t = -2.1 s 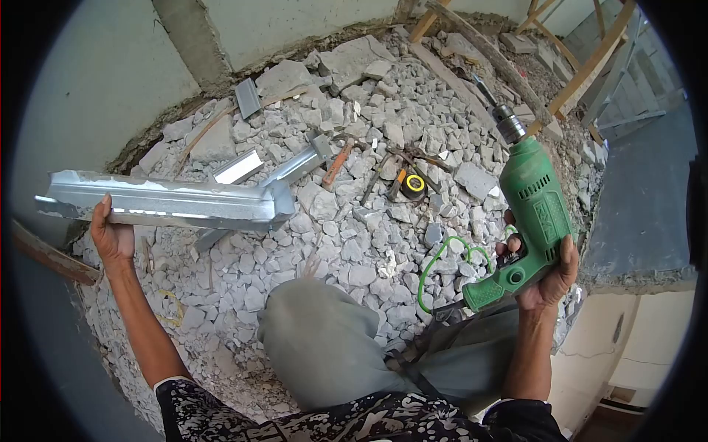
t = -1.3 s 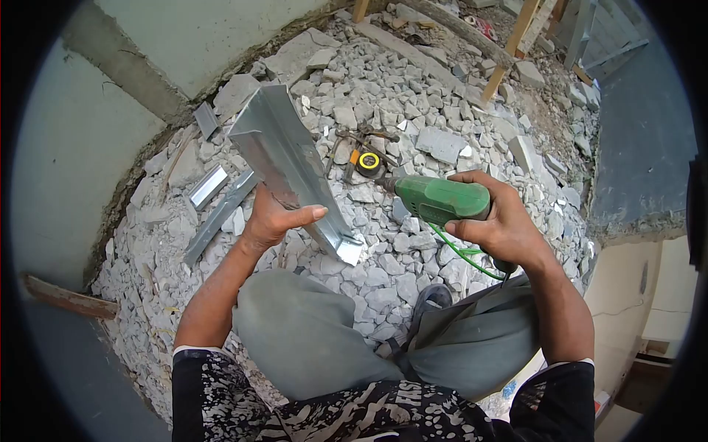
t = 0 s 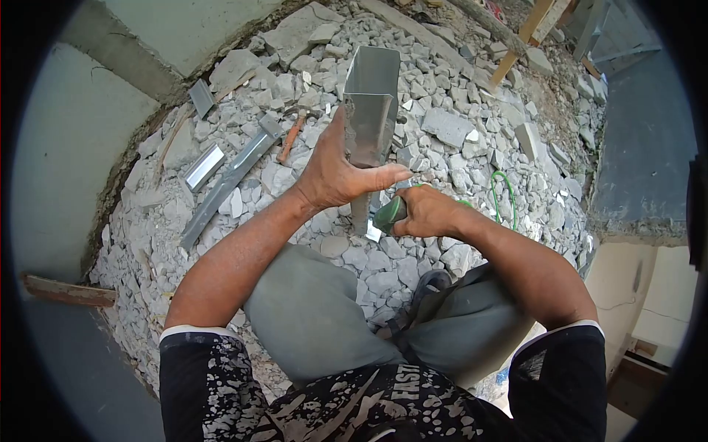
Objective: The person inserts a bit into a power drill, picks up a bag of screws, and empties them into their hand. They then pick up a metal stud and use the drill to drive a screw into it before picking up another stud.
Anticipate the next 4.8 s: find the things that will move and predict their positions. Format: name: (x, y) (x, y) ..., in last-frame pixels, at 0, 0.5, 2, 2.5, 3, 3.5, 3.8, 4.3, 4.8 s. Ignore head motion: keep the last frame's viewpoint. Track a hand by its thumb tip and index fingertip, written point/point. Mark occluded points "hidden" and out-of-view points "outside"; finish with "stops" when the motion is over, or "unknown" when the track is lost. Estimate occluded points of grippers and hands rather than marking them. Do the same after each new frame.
green corded power drill: (391, 213) (384, 212) (360, 203) (359, 203) (359, 201) (358, 203) (358, 206) (365, 213) (364, 208)
long metal stud channel: (368, 138) (360, 128) (320, 121) (323, 119) (325, 121) stops
left hand: (398, 174)/(379, 116) (388, 158)/(369, 104) (342, 137)/(330, 107) (347, 134)/(334, 103) (348, 135)/(335, 106) (350, 137)/(335, 102) (350, 137)/(335, 103) (349, 138)/(340, 107) (346, 145)/(333, 101)
right hand: (399, 228)/(404, 212) (393, 224)/(399, 210) (366, 218)/(380, 207) (364, 215)/(380, 206) (365, 216)/(379, 205) (364, 218)/(376, 207) (364, 220)/(377, 208) (372, 235)/(371, 205) (369, 227)/(375, 207)

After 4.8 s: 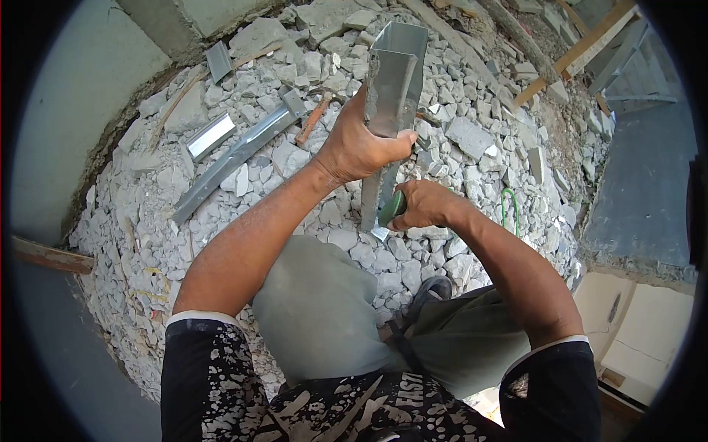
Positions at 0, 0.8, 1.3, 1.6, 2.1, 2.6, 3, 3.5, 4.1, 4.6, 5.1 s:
green corded power drill: (393, 208) (391, 212) (423, 208) (431, 216) (410, 216) (407, 216) (403, 217) (401, 216) (410, 213) (499, 213) (512, 226)
long metal stud channel: (391, 116) (394, 129) (396, 134) (405, 134) (408, 136) (408, 133) (410, 135) (406, 133) (403, 133) (363, 151) (348, 170)
left hand: (412, 142)/(402, 92) (419, 158)/(411, 116) (421, 157)/(413, 118) (429, 159)/(418, 121) (433, 164)/(417, 110) (433, 162)/(417, 111) (435, 164)/(419, 110) (432, 162)/(417, 108) (432, 162)/(414, 110) (383, 140)/(372, 113) (340, 144)/(327, 118)
right hand: (398, 229)/(402, 208) (401, 229)/(407, 216) (438, 227)/(439, 204) (445, 236)/(447, 213) (420, 235)/(427, 214) (417, 235)/(422, 214) (413, 234)/(419, 214) (410, 235)/(418, 217) (421, 230)/(424, 207) (523, 216)/(511, 201) (529, 251)/(511, 229)

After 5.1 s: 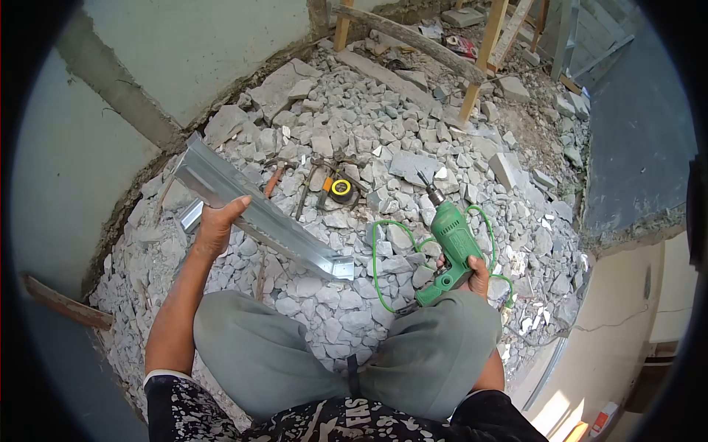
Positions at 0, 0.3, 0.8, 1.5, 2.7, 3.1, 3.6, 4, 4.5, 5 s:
green corded power drill: (452, 238) (477, 232) (498, 245) (463, 265) (444, 270) stops
long metal stud channel: (260, 219) (273, 222) (268, 228) (244, 255) (240, 282) (233, 281) (229, 285) (226, 286) (228, 282) (219, 265)
left hand: (244, 200)/(241, 184) (239, 196)/(236, 182) (217, 195)/(223, 187) (176, 233)/(192, 225) (196, 310)/(204, 312) (238, 293)/(220, 272) (239, 288)/(229, 279) (234, 290)/(228, 279) (237, 296)/(224, 277) (231, 282)/(214, 263)
right hand: (473, 257)/(453, 242) (491, 258)/(476, 232) (512, 260)/(500, 241) (475, 277)/(466, 272) (496, 242)/(498, 233) (403, 314)/(418, 270) (408, 314)/(420, 271) (399, 314)/(412, 270) (402, 311)/(415, 269) (411, 304)/(418, 266)

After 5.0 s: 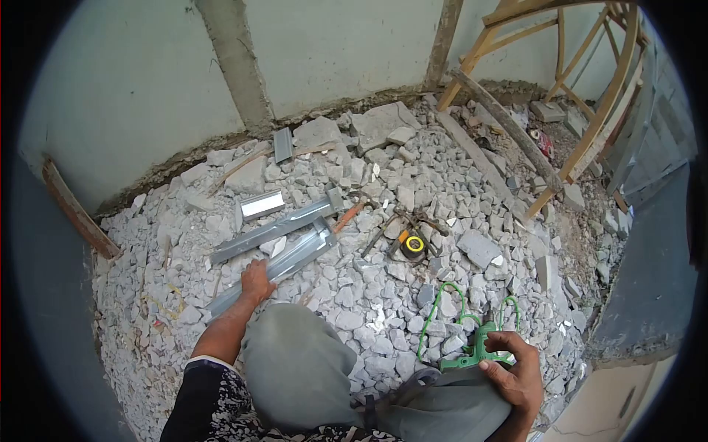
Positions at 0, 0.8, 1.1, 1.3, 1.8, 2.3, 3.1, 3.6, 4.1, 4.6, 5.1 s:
long metal stud channel: (275, 269) (297, 263) stops
left hand: (273, 287)/(264, 262) (379, 333)/(384, 307) (376, 332)/(378, 303) (375, 333)/(374, 303) (379, 333)/(371, 312) outside/(368, 425) (400, 360)/(412, 336) (397, 349)/(417, 326) (396, 351)/(413, 325) stops
right hand: (479, 366)/(491, 337) (491, 347)/(500, 330) (487, 345)/(497, 328) (485, 347)/(496, 328) (480, 349)/(492, 328) (475, 348)/(488, 327) (471, 339)/(482, 319) (466, 341)/(475, 321) stops

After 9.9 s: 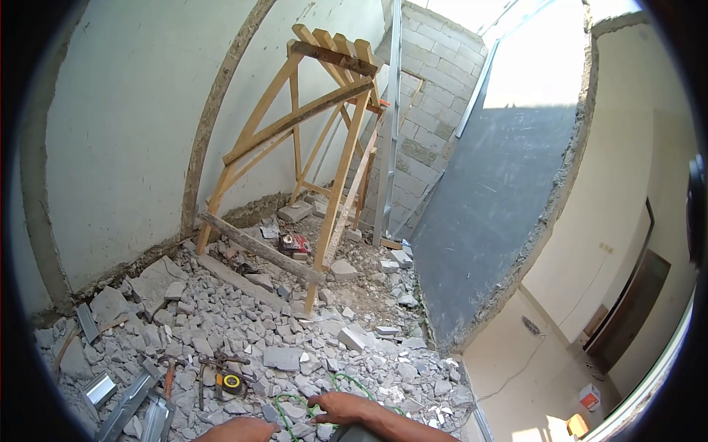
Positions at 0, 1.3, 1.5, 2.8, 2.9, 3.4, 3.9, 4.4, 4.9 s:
left hand: outside/(275, 433) outside/(269, 430) (213, 413)/(198, 390) outside outside outside/(154, 436) outside (168, 426)/(163, 422) outside/(225, 435)

